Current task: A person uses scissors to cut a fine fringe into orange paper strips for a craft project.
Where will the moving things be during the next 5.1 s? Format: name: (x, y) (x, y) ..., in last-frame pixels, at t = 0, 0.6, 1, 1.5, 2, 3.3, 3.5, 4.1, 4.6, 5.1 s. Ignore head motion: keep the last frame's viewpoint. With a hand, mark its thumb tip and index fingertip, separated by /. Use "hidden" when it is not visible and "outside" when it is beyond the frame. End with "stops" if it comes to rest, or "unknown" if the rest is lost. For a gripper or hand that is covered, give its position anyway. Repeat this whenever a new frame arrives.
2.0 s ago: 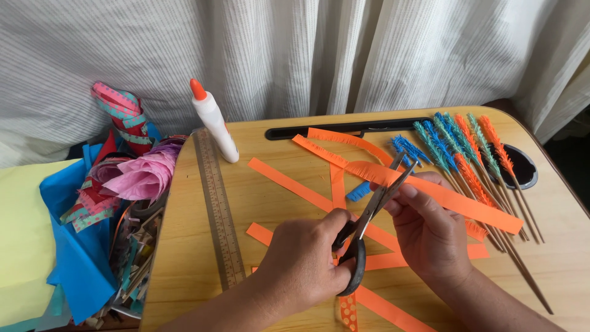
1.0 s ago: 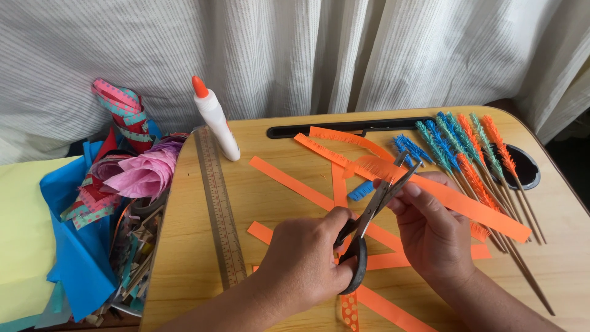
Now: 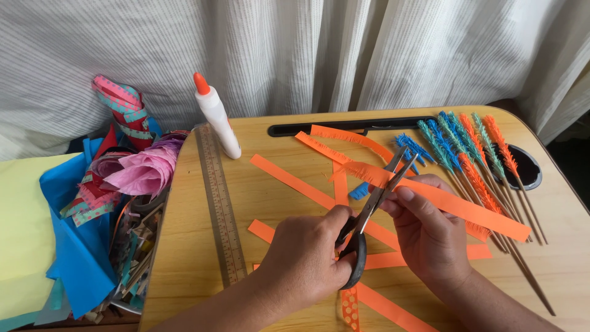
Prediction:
orange paper strip with partial fringe: (426, 191) (439, 182) (431, 187) (428, 190) stops
left hand: (354, 242)/(350, 229) (357, 256)/(354, 231) (357, 257)/(355, 231) (356, 255)/(354, 229) (355, 251)/(353, 225) (359, 256)/(358, 228) (358, 252)/(358, 230) (354, 243)/(352, 231) (353, 254)/(355, 232) (349, 245)/(344, 235)
right hand: (403, 194)/(408, 194) (419, 180)/(422, 184) (412, 186)/(412, 185) (406, 192)/(408, 190) (400, 194)/(402, 194) (403, 188)/(399, 190) (401, 189)/(394, 190) (404, 187)/(397, 183) stops

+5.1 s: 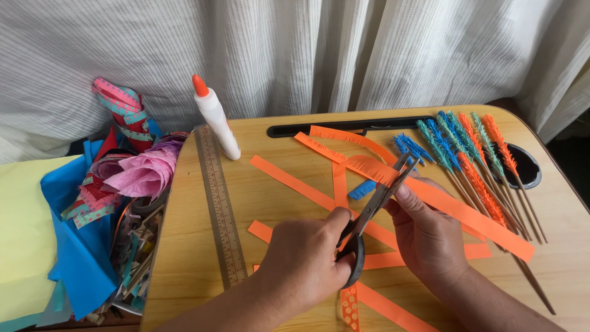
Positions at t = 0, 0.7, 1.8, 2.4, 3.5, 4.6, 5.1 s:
left hand: (348, 245)/(343, 235) (353, 252)/(344, 238) (353, 245)/(340, 235) (349, 252)/(339, 242) (347, 241)/(332, 237) (345, 238)/(332, 236) (344, 248)/(333, 247)
right hand: (401, 188)/(393, 183) (404, 188)/(390, 188) (394, 196)/(407, 182) (403, 189)/(414, 176) (399, 188)/(413, 175) (397, 189)/(411, 174) (395, 190)/(408, 175)

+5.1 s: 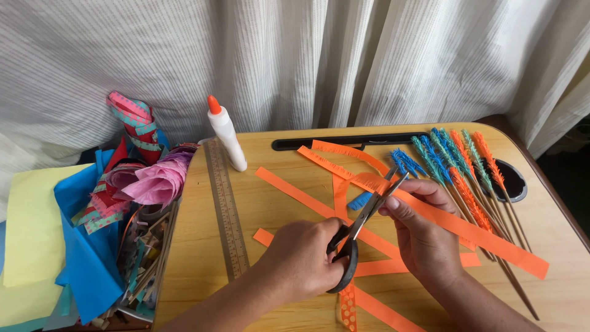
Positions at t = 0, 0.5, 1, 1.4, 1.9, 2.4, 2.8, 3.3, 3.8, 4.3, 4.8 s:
left hand: (343, 255)/(333, 254) (340, 243)/(326, 240) (343, 249)/(328, 250) (344, 247)/(328, 252) (340, 243)/(328, 234) (346, 247)/(336, 250) (343, 247)/(329, 249) (337, 244)/(327, 236) (343, 254)/(333, 257) (340, 244)/(326, 241) (340, 254)/(331, 250)

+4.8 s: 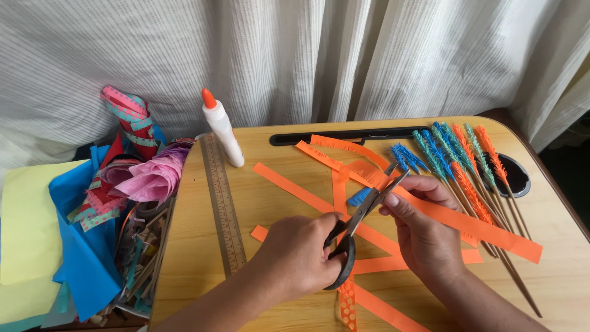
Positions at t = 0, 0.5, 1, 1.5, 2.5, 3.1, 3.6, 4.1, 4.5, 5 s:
left hand: (339, 251)/(330, 248) (340, 243)/(328, 240) (341, 246)/(330, 236) (339, 244)/(330, 240) (341, 252)/(333, 243) (335, 245)/(328, 228) (341, 250)/(330, 246) (340, 244)/(335, 237) (335, 244)/(332, 216) (339, 248)/(327, 227)

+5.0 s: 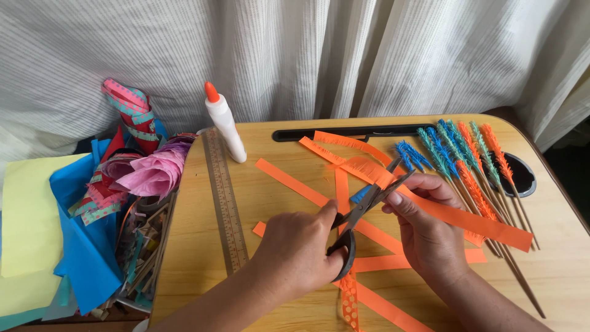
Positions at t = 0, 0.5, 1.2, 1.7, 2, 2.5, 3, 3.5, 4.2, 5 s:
orange paper strip with partial fringe: (407, 194) (407, 193) (405, 192) (405, 192) (404, 191) (402, 190) (400, 188) stops
left hand: (342, 245)/(330, 224) (344, 244)/(332, 243) (343, 244)/(331, 238) (335, 239)/(328, 201) (335, 234)/(328, 197) (341, 247)/(334, 227) (343, 242)/(332, 235) (338, 240)/(330, 216) (343, 243)/(336, 233) (339, 244)/(336, 213)

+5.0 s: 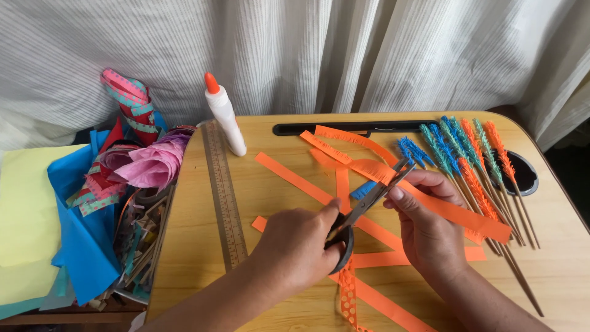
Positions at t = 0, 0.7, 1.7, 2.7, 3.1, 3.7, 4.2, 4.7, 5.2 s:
black-handled scissors: (360, 207) (363, 211) (359, 206) (362, 207) (358, 204) (365, 209) (380, 216) stops
left hand: (339, 240)/(336, 209) (347, 246)/(336, 234) (341, 237)/(328, 208) (339, 240)/(331, 233) (335, 232)/(327, 187) (341, 244)/(330, 193) (364, 260)/(357, 212) (362, 264)/(365, 223) (364, 262)/(365, 221)
right hand: (395, 192)/(406, 179) (396, 194)/(408, 182) (394, 194)/(407, 183) (396, 193)/(410, 180) (406, 184)/(405, 191) (417, 185)/(420, 184) (422, 192)/(425, 185) stops

